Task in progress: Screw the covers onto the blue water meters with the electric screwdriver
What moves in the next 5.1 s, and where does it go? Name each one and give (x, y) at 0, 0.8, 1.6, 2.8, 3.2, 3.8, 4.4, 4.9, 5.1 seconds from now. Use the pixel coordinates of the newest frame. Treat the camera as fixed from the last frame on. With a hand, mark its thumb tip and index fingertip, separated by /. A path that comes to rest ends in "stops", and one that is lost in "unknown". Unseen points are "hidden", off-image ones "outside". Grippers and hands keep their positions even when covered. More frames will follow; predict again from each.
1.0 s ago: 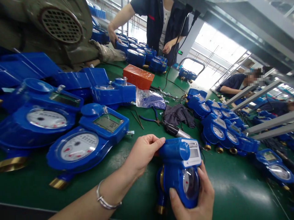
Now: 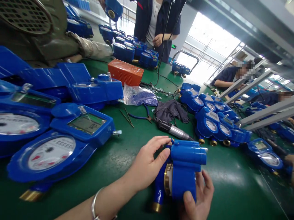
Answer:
blue water meter: (180, 171) (174, 168) (167, 167) (167, 146) (167, 158) (168, 158) (155, 154) (160, 153) (161, 153)
white and blue meter cover: (202, 155) (187, 148) (177, 146) (164, 137) (169, 140) (170, 140) (156, 128) (161, 128) (164, 129)
left hand: (170, 152)/(172, 142) (175, 165)/(169, 135) (170, 163)/(166, 135) unknown
right hand: (187, 190)/(202, 173) (187, 183)/(202, 137) (178, 175)/(177, 130) (166, 165)/(174, 125) (169, 166)/(180, 139) (170, 163)/(180, 137) (156, 163)/(173, 130) (162, 148)/(169, 129) (164, 147)/(169, 130)

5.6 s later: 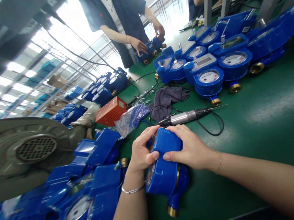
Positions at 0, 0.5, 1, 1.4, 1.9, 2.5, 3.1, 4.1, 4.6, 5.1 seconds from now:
blue water meter: (165, 166) (165, 167) (166, 166) (166, 166) (167, 167) (167, 167) (164, 172) (163, 183) (162, 183) (160, 183)
white and blue meter cover: (153, 142) (154, 142) (154, 141) (154, 141) (154, 142) (154, 140) (143, 152) (141, 176) stops
left hand: (160, 155)/(160, 128) (163, 158)/(161, 130) (166, 155)/(163, 128) (165, 156)/(163, 128) (165, 155)/(163, 127) (165, 154)/(161, 127) (148, 157)/(140, 137) (155, 180)/(137, 157) (156, 181)/(137, 159) (154, 186)/(137, 158)
right hand: (163, 158)/(164, 133) (165, 159)/(165, 134) (167, 158)/(167, 133) (167, 158)/(167, 133) (167, 158)/(167, 132) (169, 163)/(174, 127) (179, 212)/(183, 163) (169, 195)/(159, 168) (170, 196)/(159, 169) (167, 198)/(158, 170)

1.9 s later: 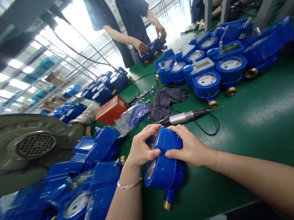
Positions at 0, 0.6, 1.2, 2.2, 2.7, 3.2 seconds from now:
blue water meter: (164, 164) (165, 163) (161, 169) (160, 179) (159, 179) (158, 179)
white and blue meter cover: (153, 140) (153, 138) (142, 150) (140, 172) stops
left hand: (163, 152)/(162, 126) (163, 151)/(159, 126) (146, 154)/(139, 135) (153, 176)/(136, 154) (153, 177)/(136, 156) (151, 181)/(136, 155)
right hand: (165, 156)/(166, 131) (166, 160)/(172, 126) (174, 206)/(179, 160) (166, 191)/(156, 164) (166, 191)/(157, 166) (163, 194)/(156, 166)

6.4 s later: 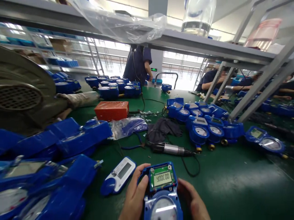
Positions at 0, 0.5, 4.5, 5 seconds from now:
blue water meter: (162, 197) (169, 202) hidden hidden
electric screwdriver: (172, 149) (168, 146) (130, 131) (136, 132)
left hand: (147, 172)/(149, 166) (149, 177)/(156, 166) unknown
right hand: (193, 186)/(182, 174) (170, 151)/(171, 140) (150, 138)/(148, 120) (155, 133)/(150, 123)

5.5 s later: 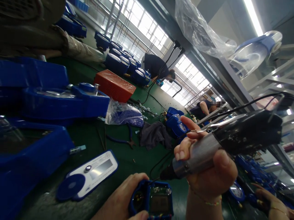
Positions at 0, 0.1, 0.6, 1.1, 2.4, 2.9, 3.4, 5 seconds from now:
blue water meter: hidden (155, 210) (155, 215) (154, 213) outside outside outside outside
electric screwdriver: (216, 147) (214, 146) (217, 145) (221, 142) (192, 166) (222, 196) outside hidden
right hand: (221, 153)/(194, 137) (221, 155)/(197, 138) (227, 156)/(197, 138) (216, 147)/(199, 134) (205, 157)/(207, 143) unknown

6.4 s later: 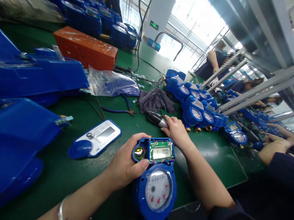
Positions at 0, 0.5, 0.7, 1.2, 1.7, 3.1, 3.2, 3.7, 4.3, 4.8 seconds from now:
blue water meter: (155, 176) (156, 177) (156, 177) (155, 178) (155, 178) (155, 163) (154, 161) (154, 173) (153, 178) (154, 181)
left hand: (149, 160)/(148, 139) (150, 161)/(148, 140) (151, 162)/(149, 140) (151, 161)/(149, 141) (151, 162)/(149, 141) (148, 156)/(145, 142) (148, 155)/(145, 142) (147, 160)/(147, 140) (143, 155)/(148, 141) (140, 155)/(147, 144)
right hand: (165, 129)/(167, 120) (172, 168)/(171, 170) (171, 172)/(174, 174) (170, 181)/(173, 178) (171, 153)/(170, 152) (145, 137)/(140, 140) (144, 138)/(139, 139) (151, 125)/(147, 128) (156, 172)/(154, 136) (142, 170)/(150, 139)

